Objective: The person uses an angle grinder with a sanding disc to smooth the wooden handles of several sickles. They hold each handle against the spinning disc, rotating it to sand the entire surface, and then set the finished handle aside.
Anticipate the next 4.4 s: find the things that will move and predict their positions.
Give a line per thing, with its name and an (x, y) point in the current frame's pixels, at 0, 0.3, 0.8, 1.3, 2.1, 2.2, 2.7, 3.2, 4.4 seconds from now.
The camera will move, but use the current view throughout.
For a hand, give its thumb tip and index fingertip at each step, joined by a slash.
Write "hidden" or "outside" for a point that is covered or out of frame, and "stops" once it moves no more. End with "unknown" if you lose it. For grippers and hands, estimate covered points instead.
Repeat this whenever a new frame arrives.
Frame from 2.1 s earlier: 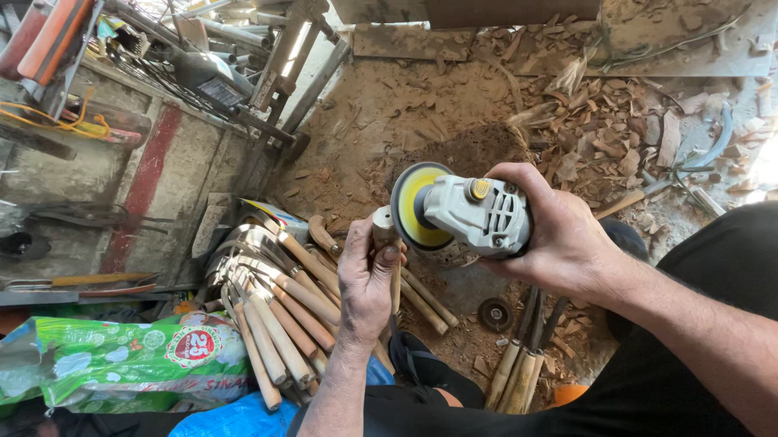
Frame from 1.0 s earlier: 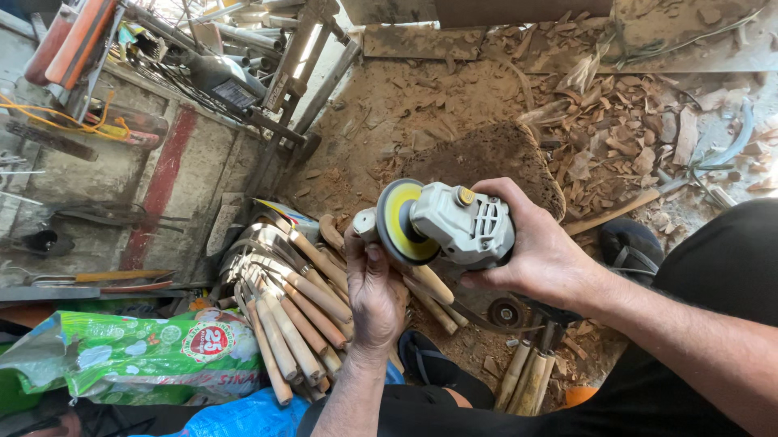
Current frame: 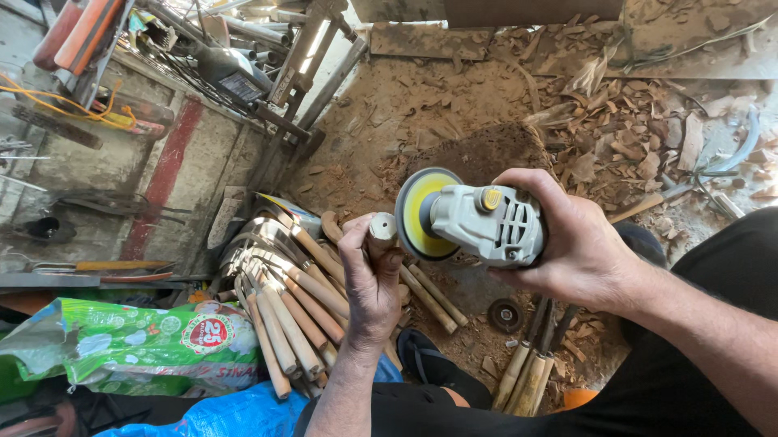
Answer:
grey angle grinder with yellow sanding disc: (484, 223) (486, 219) (485, 219) (492, 211) (503, 202) (502, 206) (500, 210) (495, 214) (494, 222)
left hand: (399, 253)/(380, 222) (404, 253)/(389, 222) (391, 246)/(395, 216) (376, 239)/(372, 212) (419, 245)/(385, 224) (419, 244)/(385, 224) (412, 249)/(388, 225) (416, 251)/(392, 228) (408, 254)/(393, 222)
right hand: (492, 276)/(494, 188) (491, 271)/(495, 183) (498, 267)/(500, 182) (493, 255)/(501, 173) (504, 258)/(516, 169) (504, 262)/(514, 172) (507, 261)/(512, 173) (502, 264)/(506, 176) (507, 269)/(502, 185)

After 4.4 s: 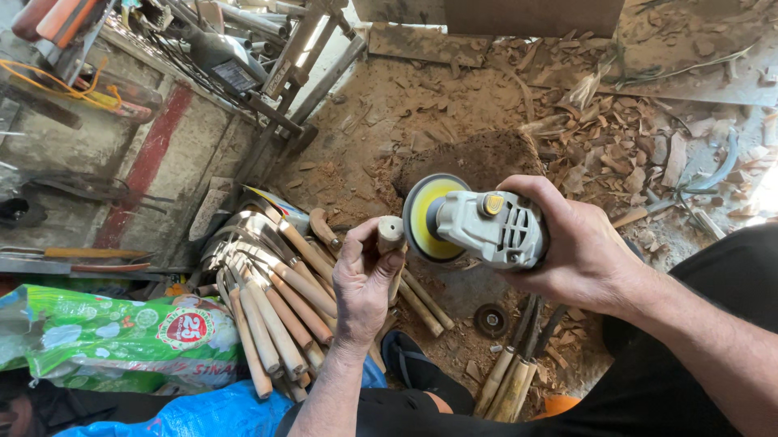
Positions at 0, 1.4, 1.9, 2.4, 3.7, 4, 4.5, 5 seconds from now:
grey angle grinder with yellow sanding disc: (489, 227) (488, 232) (484, 227) (482, 233) (476, 241) (479, 238) (479, 227) (477, 237)
sickle with pale wooden handle: (390, 240) (397, 266) (391, 277) (395, 277) (396, 287) stops
left hand: (400, 255)/(386, 222) (388, 256)/(393, 223) (372, 257)/(384, 229) (370, 256)/(387, 236) (383, 261)/(385, 242) (378, 259)/(389, 240) (368, 257)/(389, 233) (372, 255)/(395, 232)
right hand: (499, 274)/(499, 190) (501, 286)/(493, 196) (495, 282)/(493, 195) (493, 289)/(483, 196) (493, 291)/(480, 201) (493, 289)/(480, 199) (494, 280)/(489, 197) (495, 290)/(479, 200)

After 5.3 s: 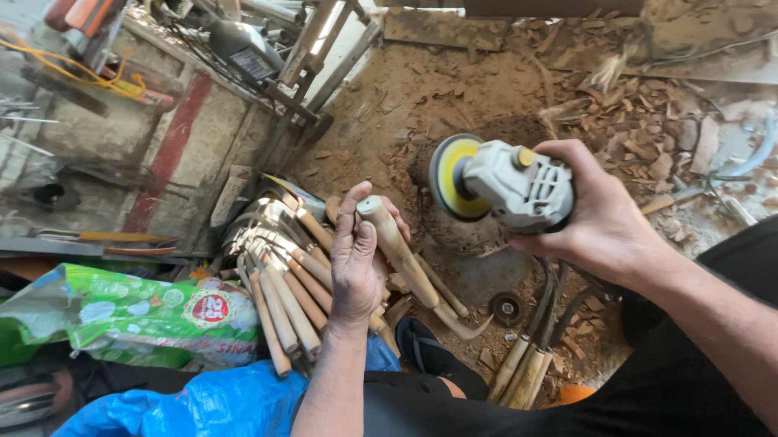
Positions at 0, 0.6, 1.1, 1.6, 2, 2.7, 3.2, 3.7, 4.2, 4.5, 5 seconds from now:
grey angle grinder with yellow sanding disc: (514, 185) (541, 161) (499, 202) (457, 246) (462, 243) (467, 230) (458, 258) (469, 234) (474, 223) (472, 230) (483, 214)
sickle with pale wooden handle: (404, 259) (361, 216) (374, 223) (359, 257) (364, 257) (372, 255) (356, 263) (372, 257) (378, 254) (374, 245) (385, 229)
left hand: (364, 223)/(369, 184) (294, 222)/(276, 207) (301, 242)/(298, 217) (347, 280)/(321, 263) (354, 282)/(323, 267) (352, 285)/(324, 259) (352, 287)/(329, 254) (353, 285)/(328, 267) (348, 283)/(321, 248) (370, 269)/(343, 239) (361, 262)/(334, 232)
right hand: (516, 247)/(531, 158) (523, 230)/(560, 136) (500, 260)/(517, 172) (469, 304)/(460, 207) (468, 298)/(467, 205) (472, 288)/(473, 192) (475, 313)/(461, 219) (471, 292)/(472, 194) (477, 278)/(485, 185) (478, 287)/(482, 192) (492, 271)/(495, 180)

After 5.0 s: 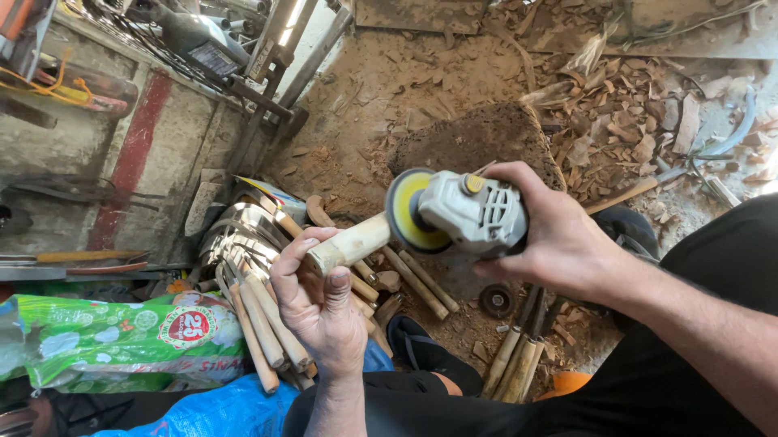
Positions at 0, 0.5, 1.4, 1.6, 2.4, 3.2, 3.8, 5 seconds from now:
grey angle grinder with yellow sanding disc: (469, 212) (467, 212) (453, 238) (467, 210) (459, 217) (453, 244) (456, 238) (447, 241)
sickle with pale wooden handle: (367, 237) (365, 242) (347, 253) (369, 243) (362, 255) (348, 260) stops
left hand: (343, 275)/(313, 243) (336, 271)/(326, 230) (348, 275)/(325, 236) (344, 276)/(319, 237) (360, 286)/(332, 249) (359, 288)/(323, 258) (360, 287)/(324, 262) (352, 282)/(315, 267)
right hand: (481, 271)/(479, 175) (474, 272)/(481, 183) (465, 300)/(455, 199) (468, 268)/(474, 174) (466, 284)/(467, 182) (470, 302)/(460, 199) (470, 293)/(463, 187) (459, 295)/(453, 198)

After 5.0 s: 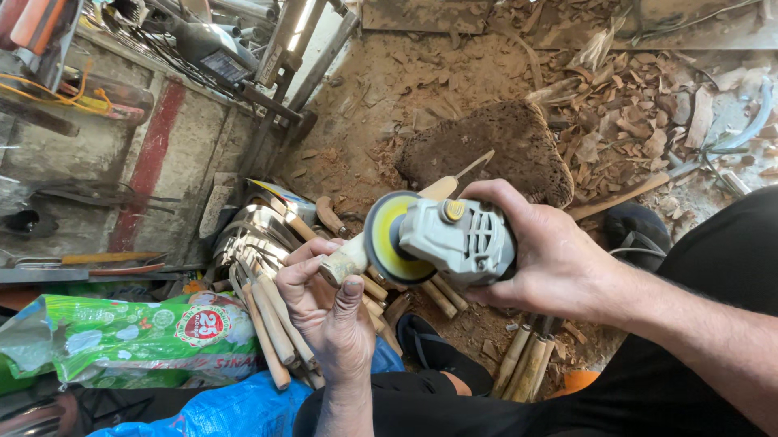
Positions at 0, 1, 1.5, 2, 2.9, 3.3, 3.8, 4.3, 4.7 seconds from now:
grey angle grinder with yellow sanding disc: (452, 239) (451, 249) (455, 230) (457, 224) (464, 224) (455, 234) (469, 225) (468, 223) (453, 237)
sickle with pale wooden handle: (354, 256) (352, 252) (356, 241) (357, 244) (370, 254) (362, 263) (373, 256) (377, 259) (353, 261)
left hand: (359, 280)/(323, 266) (353, 276)/(317, 266) (347, 268)/(313, 256) (338, 269)/(307, 235) (350, 288)/(316, 252) (358, 292)/(328, 260) (351, 287)/(319, 259) (360, 291)/(325, 259) (369, 281)/(330, 254)
right hand: (464, 292)/(457, 197) (470, 299)/(458, 207) (464, 286)/(459, 194) (460, 281)/(464, 185) (469, 282)/(475, 192) (470, 292)/(468, 209) (476, 280)/(481, 192) (474, 276)/(481, 190) (466, 293)/(458, 199)

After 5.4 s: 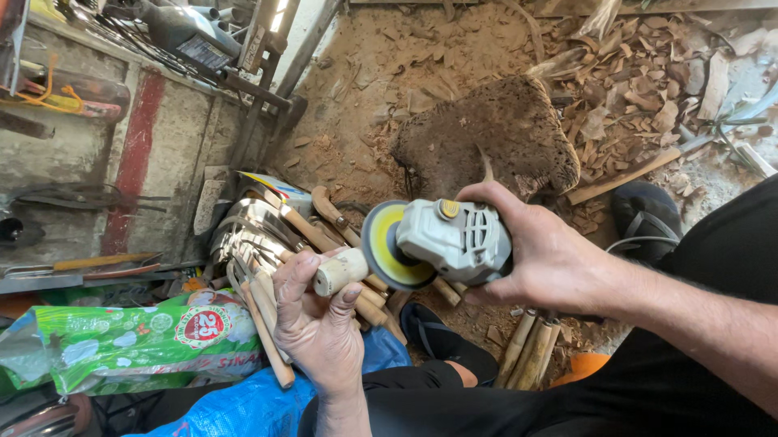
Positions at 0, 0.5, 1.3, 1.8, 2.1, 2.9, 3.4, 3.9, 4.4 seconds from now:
grey angle grinder with yellow sanding disc: (450, 239) (454, 225) (445, 238) (452, 233) (441, 231) (429, 228) (431, 245) (433, 239) (436, 238)
sickle with pale wooden handle: (350, 266) (359, 258) (346, 266) (350, 266) (350, 267) (336, 268) (330, 273) (335, 272) (338, 268)
left hand: (363, 289)/(317, 263) (356, 283)/(318, 258) (357, 285)/(315, 259) (358, 282)/(322, 259) (358, 283)/(320, 260) (347, 284)/(307, 260) (347, 283)/(309, 258) (352, 284)/(312, 261) (352, 290)/(310, 274)
right hand: (468, 297)/(450, 195) (468, 284)/(465, 196) (462, 299)/(445, 201) (470, 292)/(463, 200) (460, 290)/(449, 206) (447, 290)/(432, 194) (451, 303)/(429, 203) (450, 300)/(429, 199) (451, 295)/(437, 201)

